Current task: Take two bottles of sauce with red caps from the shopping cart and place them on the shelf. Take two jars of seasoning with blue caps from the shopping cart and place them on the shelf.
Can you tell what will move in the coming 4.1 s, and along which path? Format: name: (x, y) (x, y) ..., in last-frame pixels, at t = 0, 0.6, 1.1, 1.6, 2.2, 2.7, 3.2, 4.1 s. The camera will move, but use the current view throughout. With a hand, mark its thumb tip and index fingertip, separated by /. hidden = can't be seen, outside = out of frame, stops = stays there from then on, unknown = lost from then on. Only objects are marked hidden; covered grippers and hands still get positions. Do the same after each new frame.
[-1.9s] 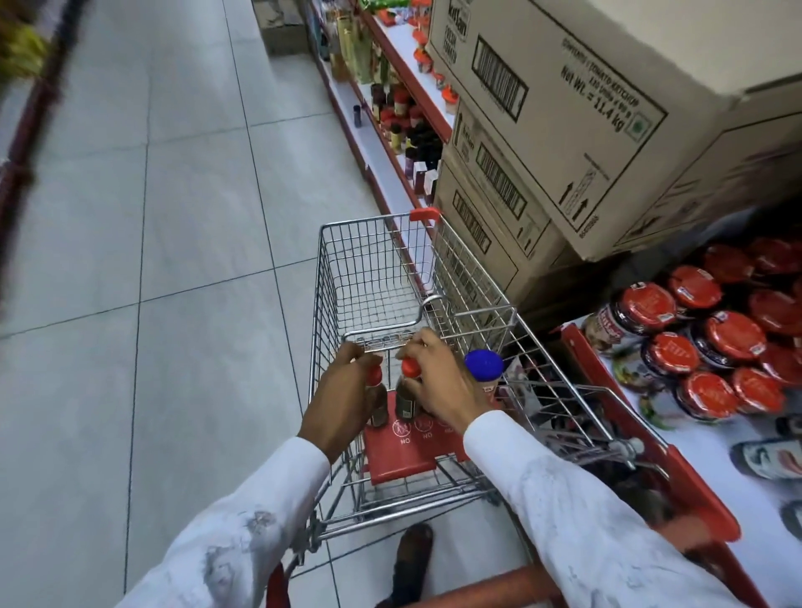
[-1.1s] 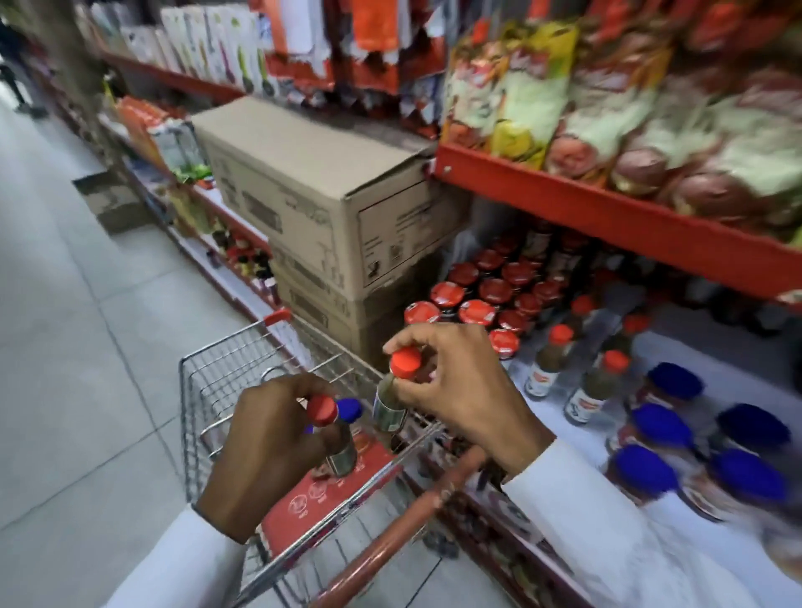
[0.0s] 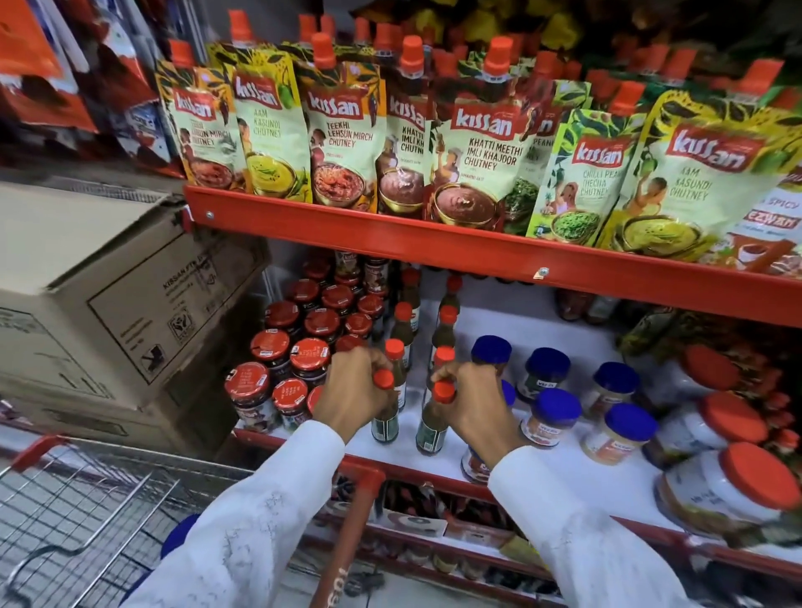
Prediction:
blue-capped dark seasoning jar: (137, 585) (137, 585) (137, 585) outside outside (299, 502) (584, 464) (572, 458)
blue-capped tan seasoning jar: (180, 538) (180, 538) (180, 538) (195, 550) (193, 531) (399, 439) (659, 459) (625, 470)
left hand: (385, 396)/(394, 375) (326, 445)/(310, 384) outside outside/(127, 599) outside/(121, 592) (333, 546)/(300, 471) (600, 489)/(591, 435) (574, 462)/(567, 412)
right hand: (444, 406)/(432, 387) (378, 434)/(367, 370) (210, 574)/(185, 511) (198, 570)/(191, 520) (187, 561)/(185, 509) (397, 477)/(396, 412) (657, 486)/(682, 442) (641, 478)/(661, 432)

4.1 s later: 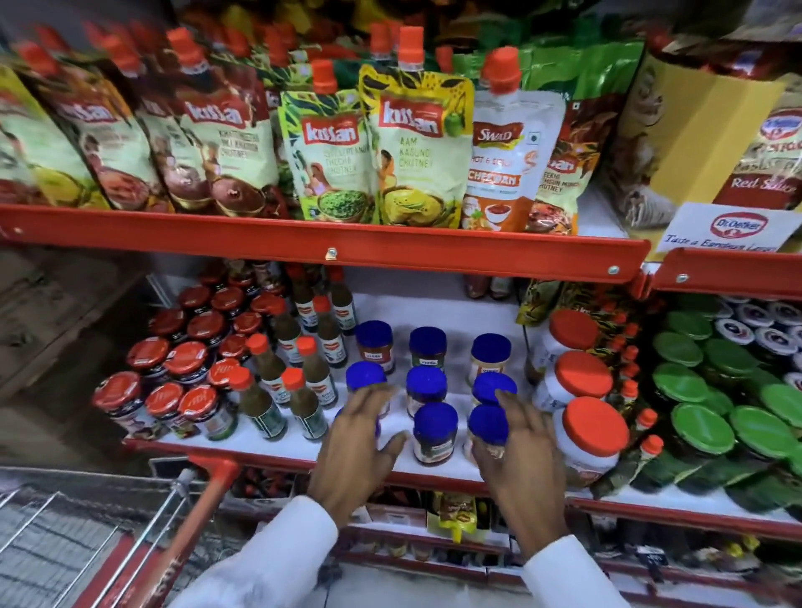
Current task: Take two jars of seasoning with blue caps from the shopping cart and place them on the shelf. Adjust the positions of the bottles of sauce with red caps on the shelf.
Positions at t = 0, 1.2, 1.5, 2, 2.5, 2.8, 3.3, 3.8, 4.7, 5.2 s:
left hand: (405, 433)/(399, 386) (232, 390)/(248, 367) (241, 391)/(245, 369) (232, 402)/(252, 366) (234, 395)/(234, 373) (234, 394)/(240, 369) (232, 398)/(244, 368) (232, 397)/(246, 365) (231, 398)/(246, 367) (243, 390)/(257, 363)
right hand: (476, 441)/(497, 395) (292, 398)/(286, 379) (271, 396)/(281, 384) (291, 401)/(289, 372) (284, 396)/(288, 368) (286, 398)/(287, 369) (283, 400)/(284, 370) (279, 403)/(281, 375) (280, 404)/(283, 374) (334, 418)/(339, 380)

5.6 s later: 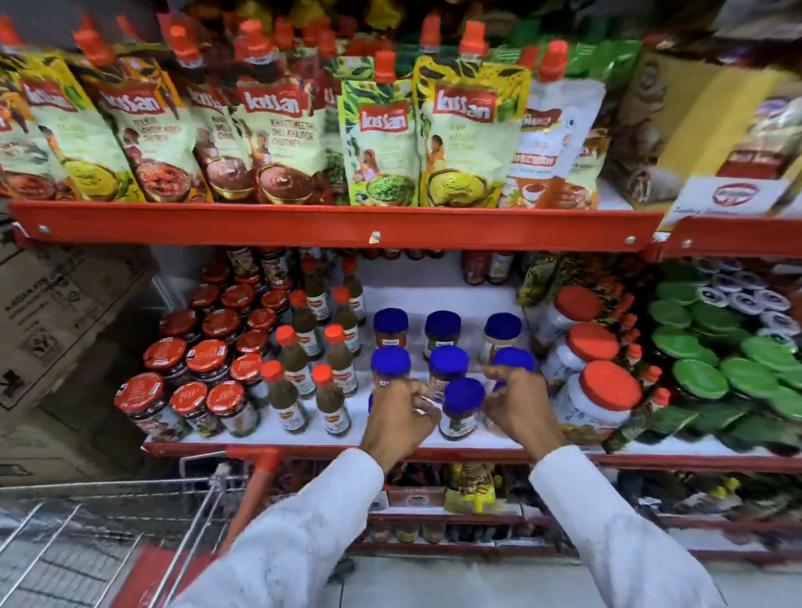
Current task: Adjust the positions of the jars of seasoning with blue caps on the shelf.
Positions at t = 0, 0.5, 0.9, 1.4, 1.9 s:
left hand: (428, 418)/(439, 415) (453, 420)/(453, 402) (442, 421)/(444, 402) (461, 395)/(469, 374) (497, 406)/(510, 396)
right hand: (490, 403)/(485, 374) (482, 417)/(471, 398) (471, 421)/(462, 393) (537, 408)/(528, 380) (537, 414)/(528, 385)

